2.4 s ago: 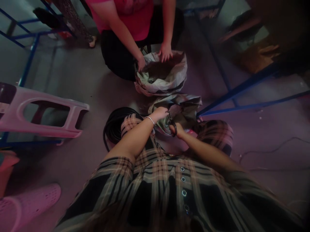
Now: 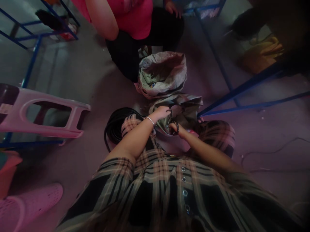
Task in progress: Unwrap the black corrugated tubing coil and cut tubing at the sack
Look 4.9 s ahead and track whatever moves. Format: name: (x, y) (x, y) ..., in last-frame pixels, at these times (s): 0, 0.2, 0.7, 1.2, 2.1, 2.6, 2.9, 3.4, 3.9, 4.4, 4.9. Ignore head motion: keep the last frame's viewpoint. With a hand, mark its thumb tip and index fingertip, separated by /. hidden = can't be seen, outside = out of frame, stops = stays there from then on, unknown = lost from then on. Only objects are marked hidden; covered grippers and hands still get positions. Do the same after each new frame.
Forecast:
right hand: (168, 125)/(170, 130) (167, 125)/(170, 129) (168, 127)/(171, 129) (167, 126)/(170, 130) (168, 128)/(172, 129) (169, 128)/(172, 129) (172, 124)/(170, 124) (174, 125)/(170, 123) (168, 125)/(169, 125) (167, 124)/(170, 127) unknown

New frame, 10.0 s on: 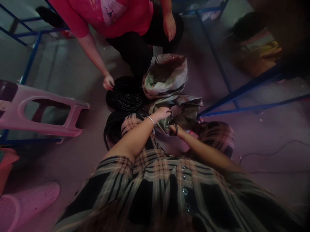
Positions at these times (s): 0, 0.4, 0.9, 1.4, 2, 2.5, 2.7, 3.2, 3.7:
black-handled scissors: (173, 127) (173, 126) (173, 127) (174, 126) (173, 127) (174, 127) (174, 126) (181, 115) (184, 113)
black corrugated tubing strand: (169, 111) (168, 112) (169, 112) (169, 111) (169, 112) (168, 112) (167, 112) (164, 108) (141, 95)
left hand: (170, 113)/(169, 114) (170, 114)/(169, 114) (170, 114)/(170, 114) (169, 113)/(169, 114) (170, 114)/(169, 115) (169, 115)/(168, 116) (169, 115)/(168, 115) (166, 111)/(167, 110) (143, 97)/(141, 91)
right hand: (167, 127)/(170, 131) (168, 127)/(170, 128) (169, 128)/(172, 129) (170, 128)/(171, 130) (168, 128)/(171, 128) (169, 129)/(171, 130) (168, 127)/(171, 129) (182, 120)/(174, 118) (181, 117)/(178, 115)

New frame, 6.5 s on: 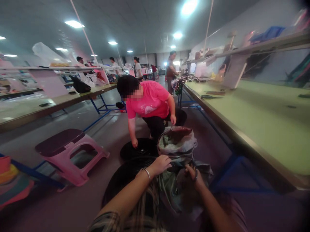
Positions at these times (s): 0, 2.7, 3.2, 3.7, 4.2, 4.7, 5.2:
black-handled scissors: (192, 169) hidden hidden hidden (185, 175) (184, 178) (185, 190)
black corrugated tubing strand: (171, 164) (179, 165) (179, 167) (181, 167) (179, 164) (178, 165) (179, 174)
left hand: (171, 166)/(170, 164) (180, 169)/(178, 167) (178, 170)/(180, 168) (182, 167)/(183, 167) (180, 164)/(181, 165) (180, 166)/(181, 167) (180, 175)/(180, 176)

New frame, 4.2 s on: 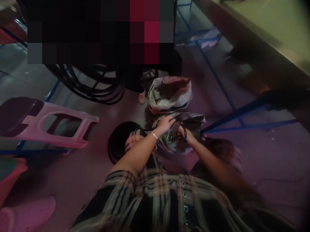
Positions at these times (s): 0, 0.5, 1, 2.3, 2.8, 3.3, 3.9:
black-handled scissors: (180, 130) (179, 132) (179, 141) stops
black corrugated tubing strand: (173, 120) (173, 121) (174, 128) stops
left hand: (175, 120)/(175, 120) (174, 122)/(175, 122) (174, 129)/(174, 129) (174, 129)/(173, 130) (174, 129)/(173, 130) (172, 131)/(172, 133) (172, 129)/(172, 130)
right hand: (178, 126)/(178, 131) (174, 131)/(176, 136) (173, 139)/(175, 143) (174, 140)/(177, 142) (174, 140)/(174, 141) stops

